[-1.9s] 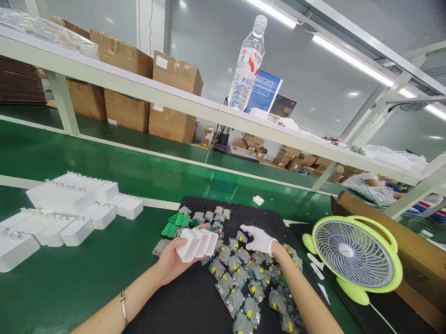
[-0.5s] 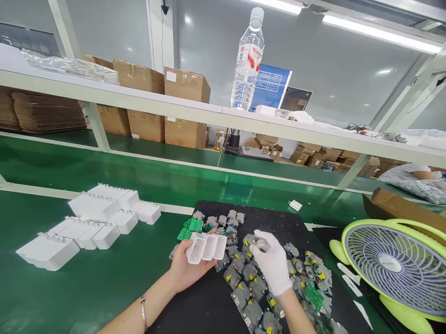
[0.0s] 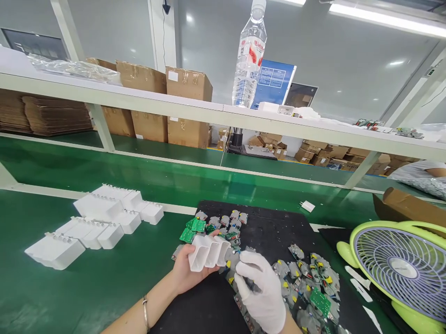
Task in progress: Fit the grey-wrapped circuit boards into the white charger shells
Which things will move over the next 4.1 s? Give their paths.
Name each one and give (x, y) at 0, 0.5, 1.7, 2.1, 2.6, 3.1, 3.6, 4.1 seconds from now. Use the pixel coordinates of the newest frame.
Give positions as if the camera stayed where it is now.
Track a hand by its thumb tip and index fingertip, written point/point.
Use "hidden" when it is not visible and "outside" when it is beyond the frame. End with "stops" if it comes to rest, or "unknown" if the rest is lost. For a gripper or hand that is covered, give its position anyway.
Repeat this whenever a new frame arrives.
white charger shell: (223, 252) (216, 256) (229, 265) (246, 251) (239, 259) (233, 272) (234, 274) (234, 267)
white charger shell: (212, 252) (208, 256) (218, 264) (217, 256) (226, 282) (217, 280) stops
white charger shell: (199, 253) (198, 258) (204, 262) (208, 261) (219, 278) (213, 274) (212, 277) (212, 272)
grey-wrapped circuit board: (234, 259) (227, 261) (230, 266) (249, 254) (239, 261) (232, 276) (233, 280) (233, 269)
left hand: (197, 247)/(217, 230) (197, 251)/(216, 232) (204, 254)/(222, 243) (209, 257)/(216, 240) (225, 273)/(228, 253) (226, 283)/(223, 254) (229, 287)/(224, 256) (226, 270)/(224, 251)
right hand: (242, 272)/(237, 270) (236, 275)/(230, 273) (232, 267)/(226, 247) (255, 247)/(247, 237) (242, 257)/(234, 244) (224, 279)/(223, 257) (228, 276)/(229, 260) (227, 270)/(226, 253)

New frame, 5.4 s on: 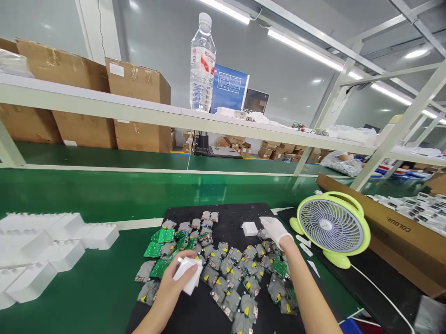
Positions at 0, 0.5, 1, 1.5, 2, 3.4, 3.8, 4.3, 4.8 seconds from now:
white charger shell: (249, 228) (240, 219) (227, 206) (278, 204) stops
white charger shell: (192, 277) (191, 276) (186, 266) (186, 264) (192, 262) (191, 267) (203, 288) (213, 253) (201, 271)
white charger shell: (185, 272) (184, 271) (179, 264) (179, 262) (181, 265) (180, 273) (187, 282) (176, 278) (180, 309)
grey-wrapped circuit board: (223, 249) (223, 249) (223, 249) (221, 250) hidden (210, 271) (206, 289) (213, 260) (200, 278)
left hand: (198, 262)/(195, 256) (196, 261)/(192, 254) (186, 254)/(185, 247) (186, 254)/(183, 242) (180, 254)/(190, 242) (182, 268)/(185, 236) (191, 272)/(202, 248) (183, 266)/(189, 254) (206, 290)/(200, 246)

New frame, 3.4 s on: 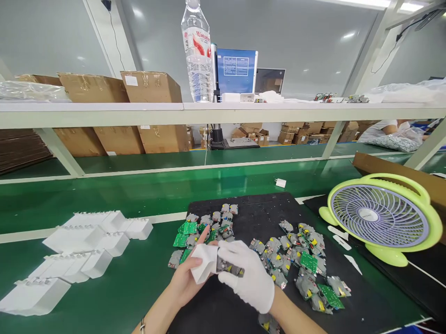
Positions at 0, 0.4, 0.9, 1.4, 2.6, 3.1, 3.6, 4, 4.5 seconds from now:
white charger shell: (211, 259) (228, 285) (215, 263) (181, 290) (241, 230) (218, 205) (285, 185) stops
white charger shell: (202, 263) (210, 272) (199, 268) (205, 297) (200, 271) (195, 264) (199, 260) (204, 249) (202, 250)
grey-wrapped circuit board: (227, 265) (226, 281) (231, 254) (220, 271) hidden hidden hidden hidden hidden
grey-wrapped circuit board: (286, 225) (286, 225) (286, 225) (286, 225) hidden hidden (274, 226) (269, 229) (229, 242)
left hand: (203, 260)/(205, 229) (211, 264)/(222, 240) (204, 257)/(209, 246) (227, 281)/(219, 239) (197, 238)/(203, 251) (190, 237)/(197, 242) (189, 237)/(198, 242) (200, 243)/(200, 231) (198, 246)/(196, 229)
right hand: (224, 269)/(218, 250) (223, 286)/(213, 262) (228, 258)/(230, 237) (218, 274)/(225, 237) (263, 209)/(263, 206) (255, 201)/(256, 196) (276, 213)/(280, 210) (269, 212)/(271, 207) (238, 247)/(236, 228)

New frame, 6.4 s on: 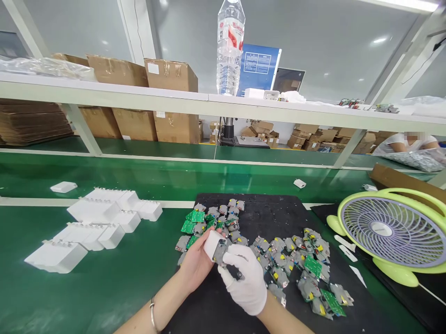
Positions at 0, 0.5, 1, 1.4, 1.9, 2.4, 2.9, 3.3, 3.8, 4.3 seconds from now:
white charger shell: (214, 246) (214, 245) (215, 243) (216, 248) (229, 246) (228, 254) (228, 260) stops
grey-wrapped circuit board: (223, 252) (224, 250) (224, 249) (219, 251) (227, 255) (227, 265) stops
left hand: (211, 232)/(214, 228) (212, 232)/(214, 227) (211, 231)/(215, 226) (215, 233)/(216, 227) (223, 256)/(226, 229) (235, 283)/(225, 231) (236, 285)/(231, 244) (236, 278)/(231, 245) stops
right hand: (227, 264)/(225, 259) (228, 260)/(228, 252) (229, 258)/(228, 249) (227, 257)/(229, 235) (229, 259)/(230, 238) (220, 269)/(222, 246) (220, 273)/(222, 253) (219, 268)/(223, 255) (227, 250)/(224, 253) (225, 252)/(222, 252)

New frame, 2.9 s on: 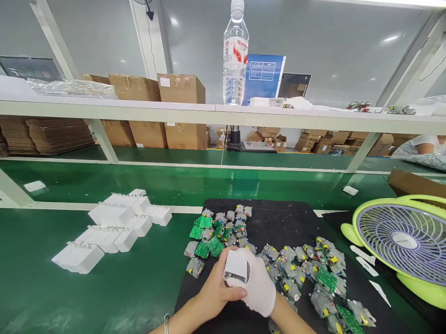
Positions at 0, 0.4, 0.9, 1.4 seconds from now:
right hand: (228, 281)/(230, 260) (227, 276)/(231, 262) (235, 257)/(232, 261) (233, 259)/(230, 259)

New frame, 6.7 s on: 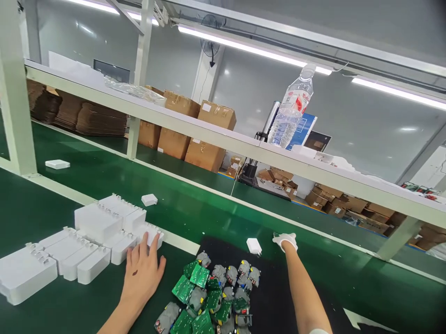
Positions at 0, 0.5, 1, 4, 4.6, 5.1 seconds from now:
left hand: (160, 254)/(158, 236) (162, 253)/(158, 236) (184, 260)/(183, 240) unknown
right hand: (280, 235)/(284, 235) (285, 236)/(289, 237) (260, 243)/(260, 251) unknown

